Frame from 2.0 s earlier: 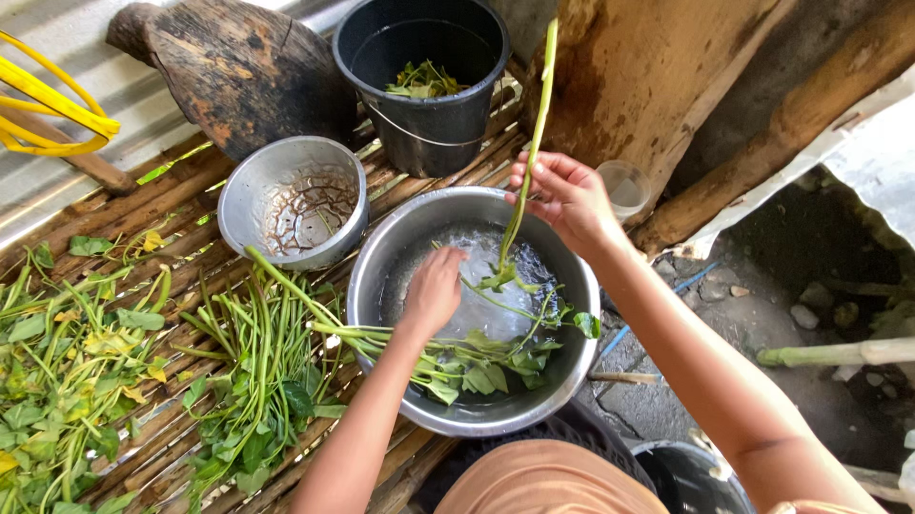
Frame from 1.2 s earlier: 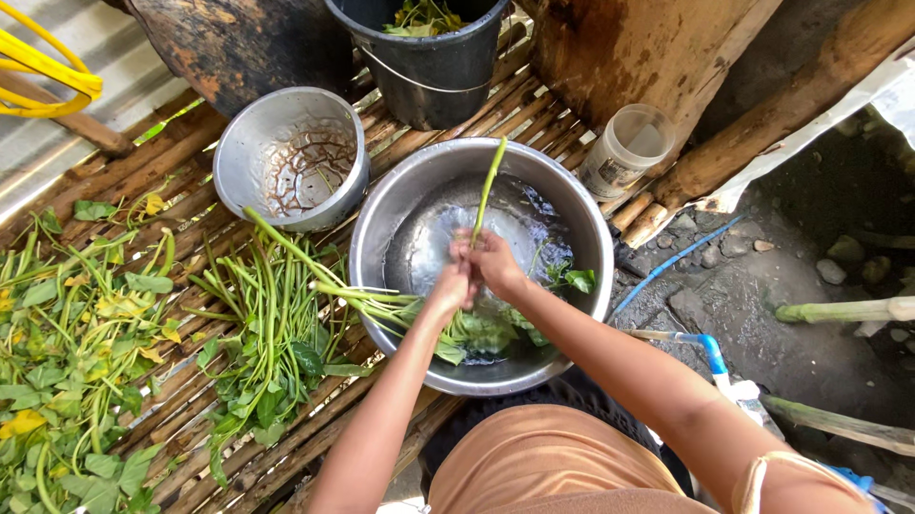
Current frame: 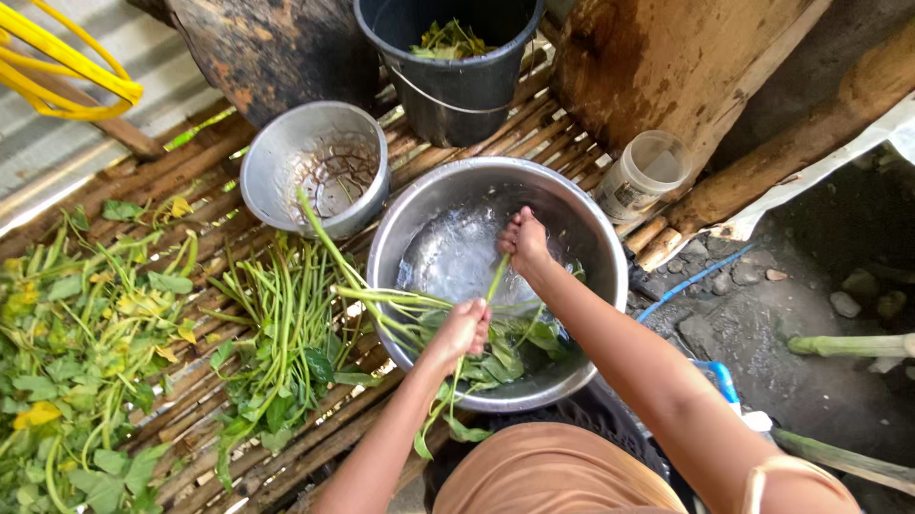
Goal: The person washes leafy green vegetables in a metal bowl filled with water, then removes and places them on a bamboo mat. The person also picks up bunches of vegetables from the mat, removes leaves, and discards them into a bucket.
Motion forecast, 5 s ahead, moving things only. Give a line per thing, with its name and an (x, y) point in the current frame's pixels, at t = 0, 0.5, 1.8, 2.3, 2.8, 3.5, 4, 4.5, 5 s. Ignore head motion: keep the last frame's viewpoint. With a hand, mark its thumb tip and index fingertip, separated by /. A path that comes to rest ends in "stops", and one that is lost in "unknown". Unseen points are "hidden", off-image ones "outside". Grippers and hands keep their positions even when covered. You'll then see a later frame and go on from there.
thick green stalk with few leaves: (489, 294) (495, 292) (539, 221) (630, 91) (586, 133) (283, 252) (246, 306) stops
bunch of leafy green stems: (426, 304) (426, 304) (426, 304) (426, 304) (426, 304) (426, 304) (426, 304) (455, 268) (458, 290)
left hand: (481, 303)/(486, 322) (490, 292)/(494, 311) (485, 280)/(476, 241) (483, 244)/(443, 193) (490, 238)/(451, 182) (288, 294)/(292, 282) (273, 334)/(228, 312) (400, 246)/(374, 212) (400, 234)/(418, 238)
right hand: (527, 204)/(518, 218) (531, 196)/(514, 212) (522, 230)/(527, 230) (653, 86)/(654, 79) (598, 127)/(592, 121) (445, 220)/(428, 182) (441, 295)/(428, 277) (521, 217)/(514, 212) (542, 173)/(545, 164)

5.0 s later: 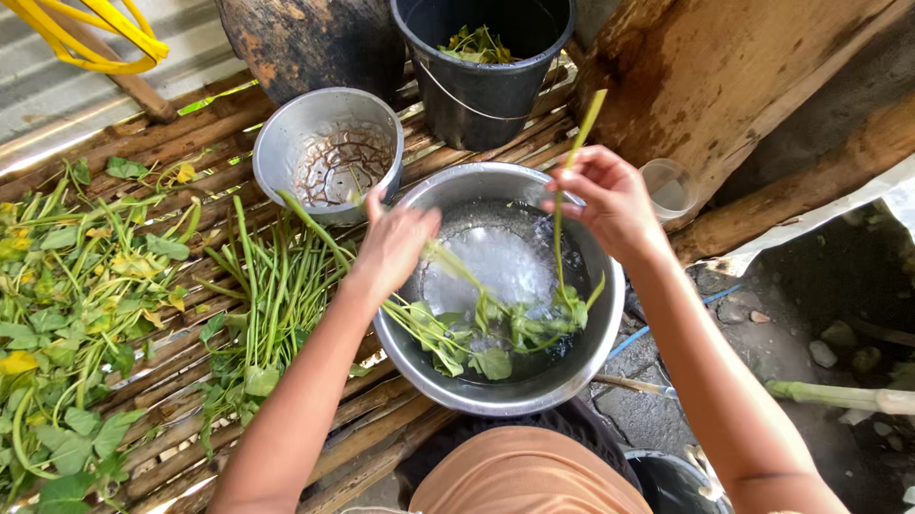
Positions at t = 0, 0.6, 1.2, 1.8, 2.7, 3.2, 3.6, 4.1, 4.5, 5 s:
bunch of leafy green stems: (560, 250) (454, 287) (392, 253) (595, 144) (599, 203) (496, 267) (504, 280) (477, 284) (492, 289) (489, 308)
left hand: (414, 224)/(431, 230) (343, 213)/(316, 204) (382, 218)/(375, 208) (447, 238)/(418, 199) (409, 223)/(429, 219) (456, 242)/(461, 245) (481, 266)/(476, 273) (483, 286)/(488, 280) (472, 271)/(486, 265) (487, 254)/(482, 227)
right hand: (566, 179)/(569, 171) (479, 310)/(477, 305) (428, 247)/(432, 239) (584, 125)/(580, 119) (600, 172)/(595, 168) (505, 244)/(492, 239) (511, 258)/(500, 256) (544, 235)/(551, 229) (542, 226)/(532, 232) (532, 247)/(523, 240)

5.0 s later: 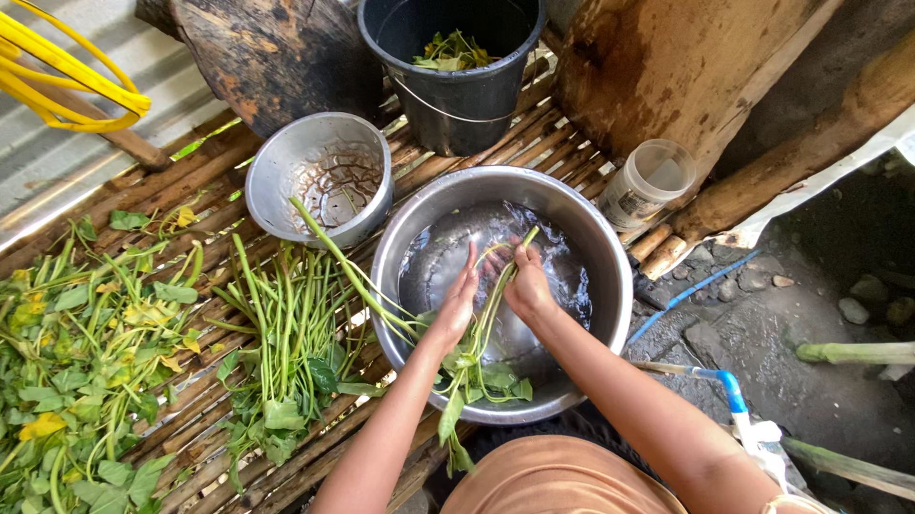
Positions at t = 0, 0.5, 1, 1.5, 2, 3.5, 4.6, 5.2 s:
left hand: (477, 262)/(470, 235) (486, 277)/(497, 258) (489, 273)/(497, 289) (491, 262)/(500, 284) (492, 270)/(500, 286) (496, 275)/(506, 278) (488, 270)/(499, 272) (508, 282)/(518, 293)
right hand: (525, 248)/(515, 241) (515, 229)/(505, 224) (509, 228)/(501, 237) (501, 246)/(495, 239) (511, 239)/(509, 231) (503, 228)/(515, 218) (499, 261)/(501, 259) (533, 226)/(527, 227)

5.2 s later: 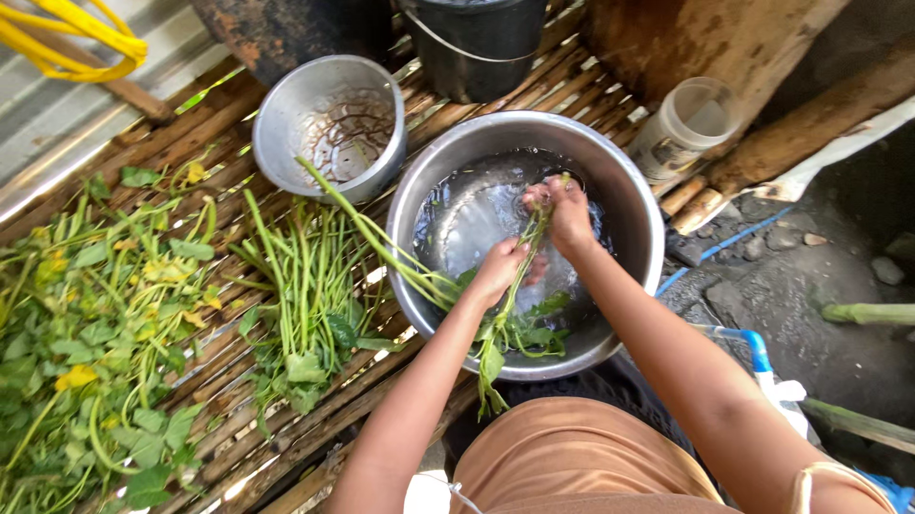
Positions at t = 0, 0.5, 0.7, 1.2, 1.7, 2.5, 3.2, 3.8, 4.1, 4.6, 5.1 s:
bunch of leafy green stems: (515, 286) (509, 292) (499, 293) (506, 295) (506, 265) (539, 195) (613, 160) (658, 123) (662, 104) (636, 91) (426, 189)
left hand: (526, 242)/(536, 253) (519, 229)/(528, 255) (519, 228)/(526, 254) (521, 236)/(529, 257) (527, 240)/(530, 240) (485, 235)/(460, 206) (488, 219)/(485, 167) (493, 185)/(482, 127) (486, 187)/(478, 127) (487, 155)/(461, 101) (410, 191)/(440, 201)
right hand: (553, 181)/(546, 183) (530, 204)/(523, 198) (527, 212)/(522, 203) (534, 187)/(527, 197) (524, 218)/(518, 221) (561, 174)/(564, 173) (626, 167)/(623, 162) (643, 115)/(650, 105) (644, 106)/(655, 93) (641, 96)/(642, 75) (446, 153)/(431, 126)

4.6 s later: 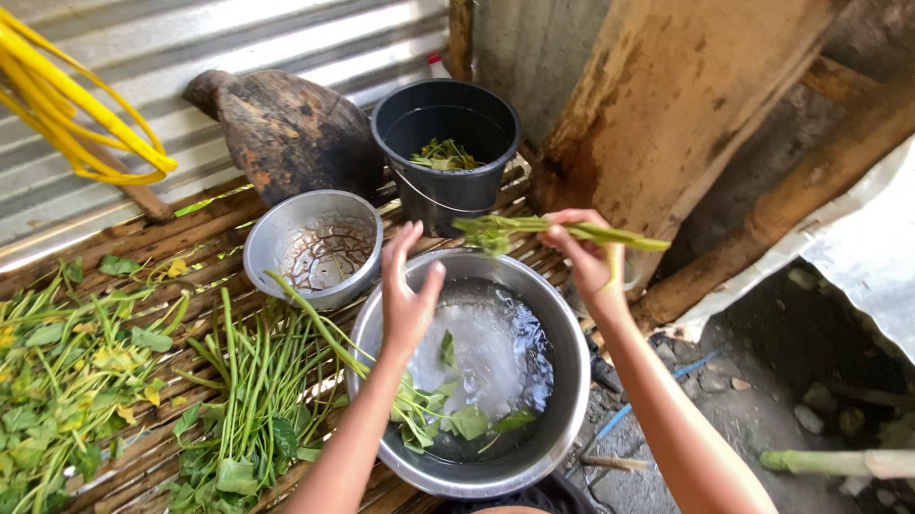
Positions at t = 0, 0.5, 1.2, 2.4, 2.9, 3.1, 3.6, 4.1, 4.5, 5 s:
bunch of leafy green stems: (550, 228) (380, 290) (146, 350) (252, 385) stops
long green stem with leafy tip: (350, 358) (350, 358) (350, 358) (350, 358) (350, 358) (350, 358) (350, 358) (350, 358) (354, 347) (419, 319)
small loose green leaf: (448, 350) (448, 350) (448, 350) (468, 332) (479, 268) (469, 259) (323, 358) hidden hidden hidden
left hand: (439, 263)/(421, 224) (374, 284)/(398, 295) (168, 374)/(166, 365) (474, 345)/(474, 350) (443, 334)/(448, 324) (444, 325)/(445, 316) (339, 359)/(334, 350) (230, 417)/(168, 399) (350, 323)/(339, 321) (418, 318)/(422, 315)
right hand: (552, 232)/(552, 219) (406, 259)/(397, 239) (345, 309)/(328, 295) (473, 333)/(473, 320) (503, 269)/(496, 261) (497, 257)/(494, 251) (396, 392)/(368, 357) (429, 305)/(400, 314) (391, 406)/(387, 378) (471, 308)/(449, 311)

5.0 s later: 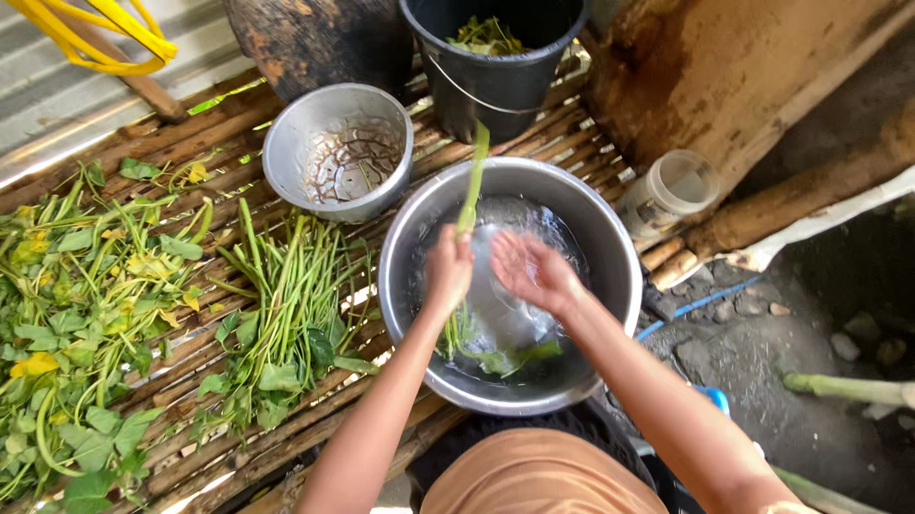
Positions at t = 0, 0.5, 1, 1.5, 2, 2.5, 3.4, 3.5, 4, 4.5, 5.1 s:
long green stem with leafy tip: (462, 243) (534, 235) (545, 232) (517, 297) (526, 289) (586, 210) (562, 204) (533, 229) (546, 218) (562, 204) (529, 214)
left hand: (461, 241)/(465, 239) (534, 241)/(533, 229) (545, 239)/(552, 228) (510, 315)/(512, 324) (516, 303)/(508, 330) (518, 280)/(511, 258) (460, 254)/(443, 234) (466, 267)/(445, 238) (465, 261)/(446, 240) (454, 268)/(440, 245) (428, 261)/(411, 227)
right hand: (522, 235)/(496, 237) (547, 203)/(545, 184) (593, 186)/(588, 163) (548, 217)/(534, 234) (561, 195)/(542, 210) (603, 162)/(587, 177) (539, 221)/(538, 220) (518, 245)/(517, 242) (539, 227)/(537, 225) (548, 220)/(543, 221) (511, 241)/(519, 236)

